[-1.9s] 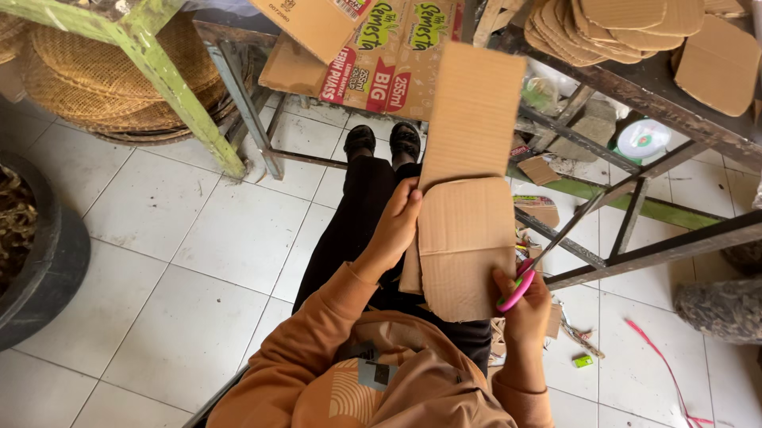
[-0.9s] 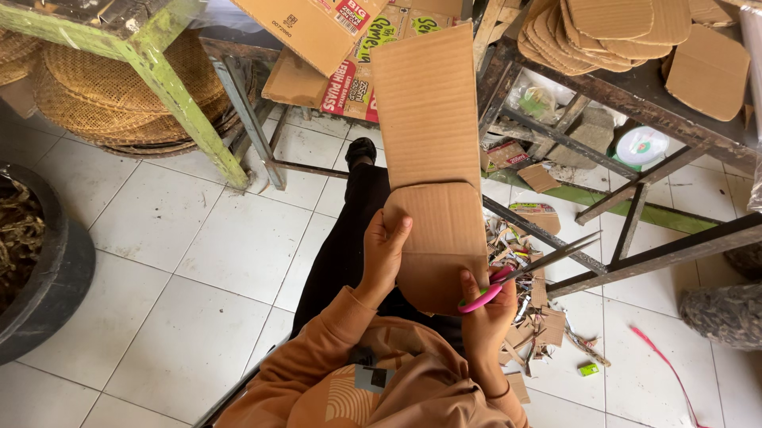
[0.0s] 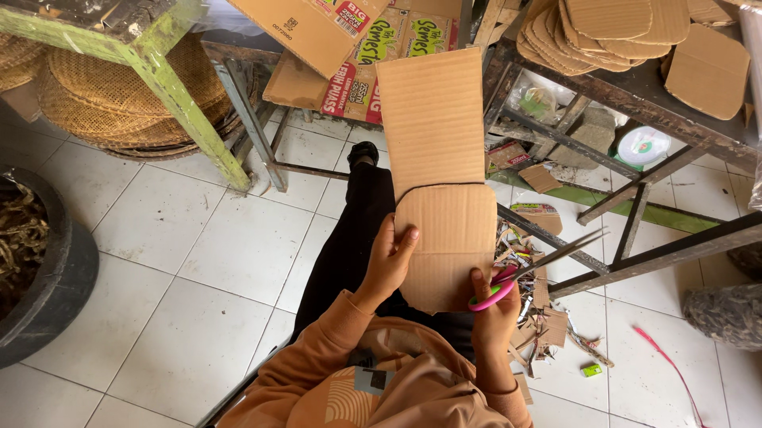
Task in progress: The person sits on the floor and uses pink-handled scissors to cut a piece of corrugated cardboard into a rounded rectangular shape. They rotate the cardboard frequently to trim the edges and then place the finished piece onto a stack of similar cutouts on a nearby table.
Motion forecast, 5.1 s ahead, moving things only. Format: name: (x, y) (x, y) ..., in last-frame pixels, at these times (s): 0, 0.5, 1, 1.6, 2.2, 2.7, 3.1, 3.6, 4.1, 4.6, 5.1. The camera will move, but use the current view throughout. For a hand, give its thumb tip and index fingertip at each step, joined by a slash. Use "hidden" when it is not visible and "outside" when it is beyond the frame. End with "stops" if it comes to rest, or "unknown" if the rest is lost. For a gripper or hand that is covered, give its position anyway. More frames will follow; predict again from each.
pink-handled scissors: (520, 272) (659, 266) (761, 138) (468, 311) (433, 301) (427, 298) (416, 305) (441, 304) (495, 329) (501, 328) (505, 338)
rounded cardboard cutout: (446, 247) (595, 201) (695, 72) stops
corrugated cardboard sheet: (433, 140) (380, 182) (393, 161) (452, 199) (392, 221) (381, 224) (382, 240) (416, 259) (469, 280) (433, 275) (441, 283)
left hand: (418, 230)/(418, 223) (375, 214)/(376, 200) (389, 214)/(392, 206) (388, 185)/(386, 191) (374, 184)/(356, 194) (368, 190)/(358, 194) (368, 210)/(355, 210) (403, 224)/(392, 225) (480, 250)/(461, 241) (483, 245)/(474, 245) (479, 249)/(476, 250)
right hand: (478, 273)/(488, 272) (621, 251)/(617, 262) outside (466, 337)/(451, 322) (433, 328)/(424, 326) (422, 319)/(420, 331) (410, 325)/(400, 315) (426, 318)/(421, 318) (488, 328)/(469, 331) (515, 357)/(476, 356) (519, 343)/(481, 347)

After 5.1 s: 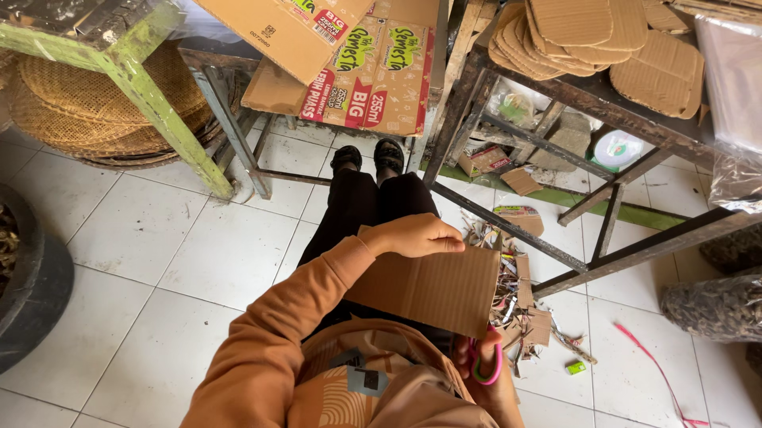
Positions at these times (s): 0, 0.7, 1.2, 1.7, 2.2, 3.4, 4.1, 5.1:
pink-handled scissors: (487, 335) (459, 311) (441, 302) (445, 283) (428, 290) (450, 292) (470, 295) (486, 276)
corrugated cardboard sheet: (424, 283) (383, 191) (378, 200) (386, 207) (355, 209) (379, 223) (391, 241) (367, 206)
left hand: (459, 249)/(457, 250) (373, 219)/(368, 210) (363, 233)/(363, 221) (375, 242)/(371, 232) (407, 244)/(407, 241) (420, 273)/(423, 267) (427, 295)/(430, 289) (384, 274)/(384, 260)
right hand: (500, 339)/(464, 346) (429, 331)/(427, 314) (421, 331)/(412, 303) (434, 308)/(419, 288) (419, 309)/(407, 305) (440, 308)/(426, 306) (465, 319)/(449, 283) (467, 292)/(467, 299)

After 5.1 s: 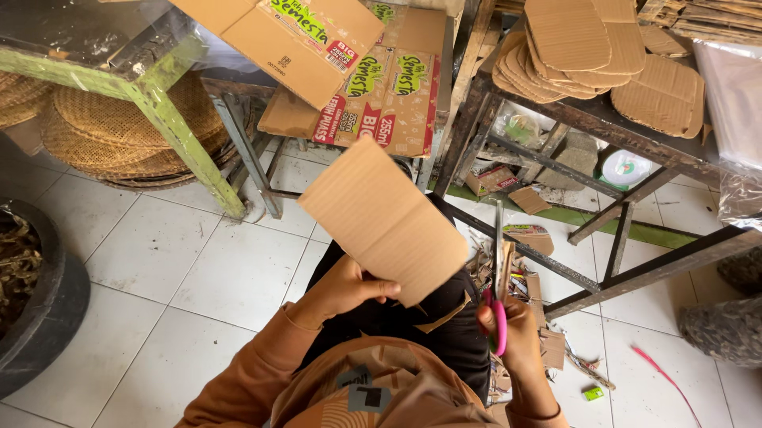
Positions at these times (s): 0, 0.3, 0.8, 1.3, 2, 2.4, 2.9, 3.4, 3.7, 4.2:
pink-handled scissors: (498, 291) (518, 293) (552, 270) (510, 281) (466, 313) (486, 316) (464, 319) (467, 314) (469, 317) (463, 322)
corrugated cardboard sheet: (382, 220) (379, 224) (423, 257) (407, 259) (418, 285) (413, 282) (418, 285) (418, 287) (417, 285) (390, 276)
left hand: (398, 286)/(398, 272) (419, 262)/(418, 257) (452, 338)/(446, 324) (383, 229)/(375, 229) (392, 245)/(387, 247) (383, 240)/(379, 241) (391, 247)/(386, 247) (394, 247)/(388, 247) (395, 246)/(389, 243) (397, 244)/(387, 229)
right hand: (480, 306)/(479, 314) (482, 307)/(479, 280) (492, 287)/(511, 280) (490, 305)/(474, 290) (437, 334)/(450, 324) (441, 345)/(445, 310) (442, 339)/(449, 321) (436, 339)/(455, 318) (448, 332)/(454, 333) (451, 349)/(446, 330)

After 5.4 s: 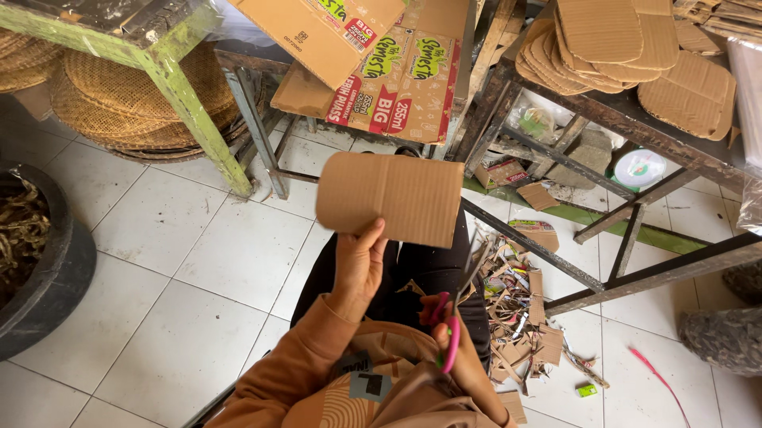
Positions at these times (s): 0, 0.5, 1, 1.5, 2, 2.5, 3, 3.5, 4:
pink-handled scissors: (456, 303) (437, 293) (485, 284) (438, 281) (461, 265) (511, 275) (450, 304) (455, 306) (456, 308)
corrugated cardboard sheet: (389, 199) (404, 216) (442, 262) (408, 245) (415, 258) (458, 264) (414, 264) (410, 269) (399, 261)
left hand: (379, 221)/(369, 205) (399, 246)/(402, 237) (375, 239)/(357, 199) (419, 272)/(395, 243) (419, 285)/(427, 261) (438, 284)/(415, 256) (379, 234)/(378, 228) (380, 235)/(378, 225) (391, 225)/(392, 211)
right hand: (441, 326)/(427, 303) (427, 305)/(423, 290) (469, 294)/(461, 297) (411, 302)/(421, 296) (435, 270)/(438, 272) (475, 293)/(482, 291) (432, 313)/(441, 298) (436, 324)/(439, 316) (434, 328)/(435, 324)

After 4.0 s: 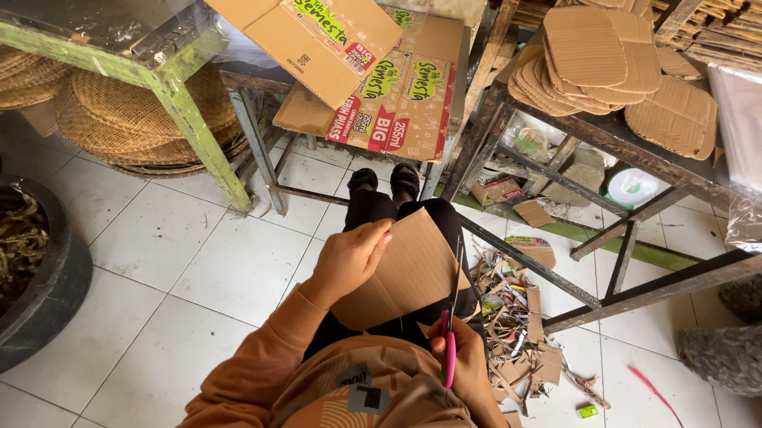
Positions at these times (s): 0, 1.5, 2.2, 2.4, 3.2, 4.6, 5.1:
pink-handled scissors: (452, 319) (464, 302) (475, 305) (471, 308) (529, 312) (458, 302) (470, 307)
corrugated cardboard sheet: (396, 271) (414, 260) (407, 236) (404, 228) (463, 200) (403, 226) (406, 221)
left hand: (389, 236)/(389, 223) (397, 243)/(382, 212) (424, 289)/(428, 284) (416, 287)/(418, 279) (447, 254)/(441, 211) (425, 278)/(408, 251) (419, 282)/(400, 237)
right hand: (431, 339)/(432, 336) (448, 319)/(442, 321) (462, 340)/(447, 316) (460, 342)/(446, 319) (509, 326)/(496, 323) (441, 322)/(436, 315) (449, 321)/(448, 325)

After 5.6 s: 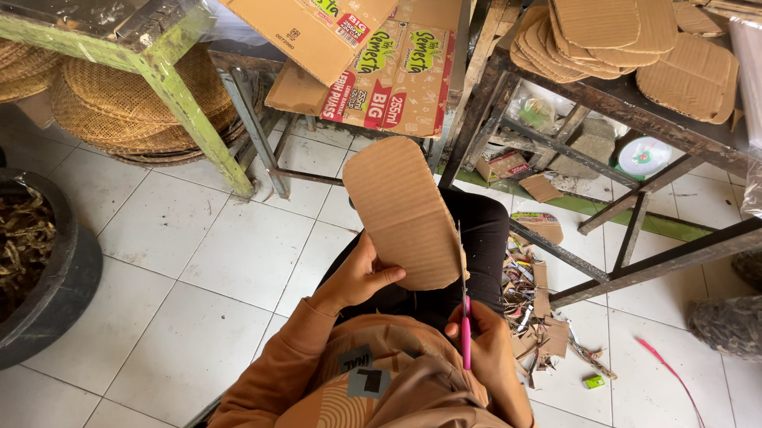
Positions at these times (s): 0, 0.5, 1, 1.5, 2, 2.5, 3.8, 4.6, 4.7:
pink-handled scissors: (464, 303) (469, 307) (477, 312) (535, 290) (494, 296) (461, 308) (470, 308) (481, 295) (486, 296)
corrugated cardboard sheet: (402, 214) (413, 229) (425, 239) (454, 273) (448, 263) (408, 253) (428, 274) (428, 274) (431, 282)
left hand: (405, 272)/(389, 214) (407, 282)/(396, 223) (411, 293)/(401, 233) (426, 315)/(433, 258) (419, 263)/(423, 261) (374, 221)/(383, 229) (401, 246)/(398, 251) (412, 251)/(398, 252) (416, 252)/(401, 251)
right hand: (446, 322)/(454, 321) (451, 325)/(461, 323) (457, 328)/(464, 335) (515, 313)/(502, 310) (453, 311)/(462, 310) (433, 342)/(452, 304) (450, 313)/(458, 310) (460, 313)/(466, 311) (462, 316)/(476, 314)

